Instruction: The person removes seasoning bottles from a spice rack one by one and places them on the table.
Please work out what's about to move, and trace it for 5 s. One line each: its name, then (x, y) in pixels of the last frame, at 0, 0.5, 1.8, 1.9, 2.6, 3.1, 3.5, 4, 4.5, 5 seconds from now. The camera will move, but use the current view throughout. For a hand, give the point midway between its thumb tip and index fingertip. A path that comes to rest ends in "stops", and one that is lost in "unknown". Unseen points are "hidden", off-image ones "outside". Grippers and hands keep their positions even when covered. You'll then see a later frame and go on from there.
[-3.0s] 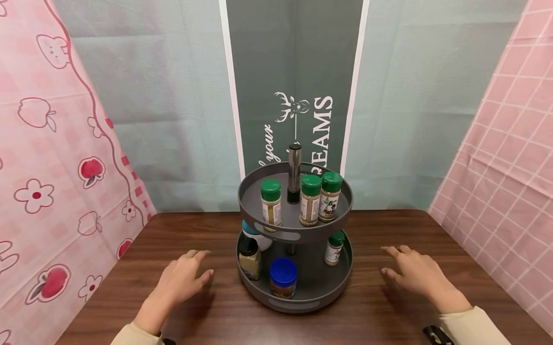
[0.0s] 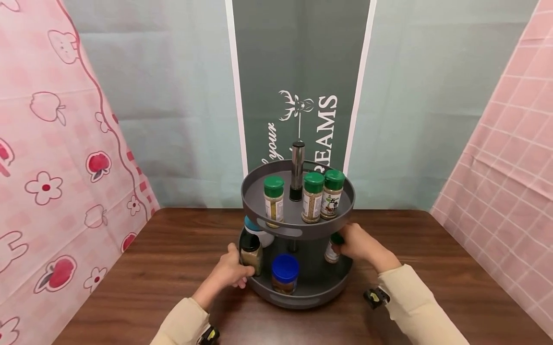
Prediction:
small green-capped spice bottle: (334, 248) (339, 244) (373, 238) (376, 240) (385, 251) stops
right hand: (339, 239) (345, 238) (379, 233) (382, 236) (391, 248) (391, 250) (391, 250) (390, 250) (390, 248) (386, 244)

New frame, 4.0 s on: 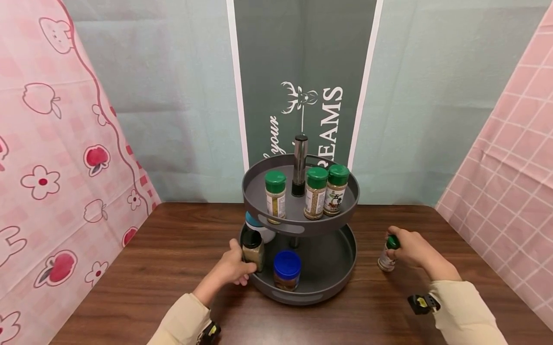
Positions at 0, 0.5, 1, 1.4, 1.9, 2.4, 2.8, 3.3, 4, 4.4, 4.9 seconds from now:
left hand: (251, 263) (252, 263) (251, 263) (251, 262) (251, 262) (251, 262) (251, 262) (251, 262) (254, 263) (250, 260) (240, 265)
right hand: (395, 248) (395, 245) (391, 242) (381, 241) (376, 239) (361, 251) (358, 256) stops

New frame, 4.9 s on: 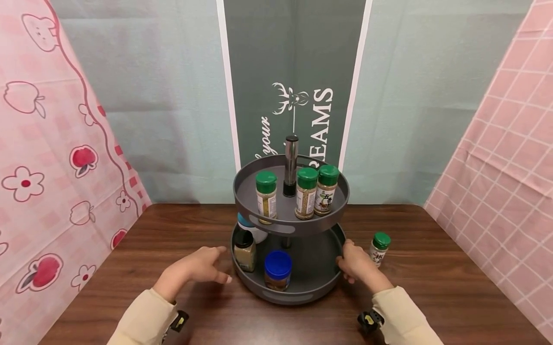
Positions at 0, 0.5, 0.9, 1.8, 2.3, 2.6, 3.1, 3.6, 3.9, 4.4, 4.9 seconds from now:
black-capped square spice jar: (245, 251) (245, 251) (245, 251) (248, 254) (248, 254) (248, 255) (244, 247) (240, 248) (236, 248) (221, 252) (209, 260)
left hand: (232, 266) (233, 255) (238, 247) (259, 251) (255, 252) (257, 252) (252, 245) (248, 247) (245, 246) (228, 253) (213, 260)

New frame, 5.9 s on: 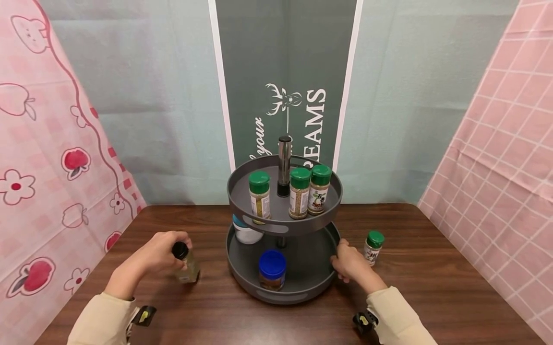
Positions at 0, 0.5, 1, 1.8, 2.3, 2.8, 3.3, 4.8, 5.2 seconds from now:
left hand: (189, 262) (185, 263) (187, 261) (192, 251) (199, 248) (215, 252) (229, 257) (264, 268) (275, 270)

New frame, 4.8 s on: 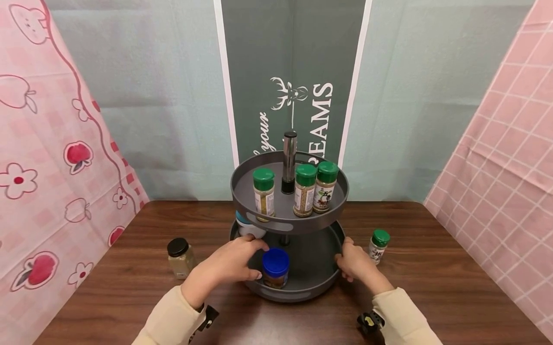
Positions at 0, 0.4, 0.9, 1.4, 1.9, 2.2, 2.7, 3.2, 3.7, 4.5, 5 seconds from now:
short jar with dark blue lid: (276, 267) (276, 268) (278, 269) (279, 269) (279, 269) (280, 269) (279, 270) (277, 265) (272, 267) (252, 272) (230, 273)
left hand: (268, 266) (279, 268) (290, 269) (294, 273) (293, 274) (293, 274) (291, 276) (291, 269) (285, 272) (264, 279) (242, 279)

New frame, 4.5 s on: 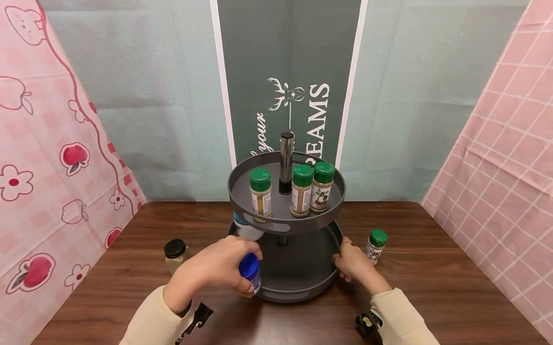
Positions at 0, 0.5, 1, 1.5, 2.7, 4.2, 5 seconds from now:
short jar with dark blue lid: (249, 273) (227, 274) (215, 267) (213, 260) (210, 258) stops
left hand: (261, 279) (239, 280) (226, 275) (223, 263) (220, 257) (215, 255) (217, 251)

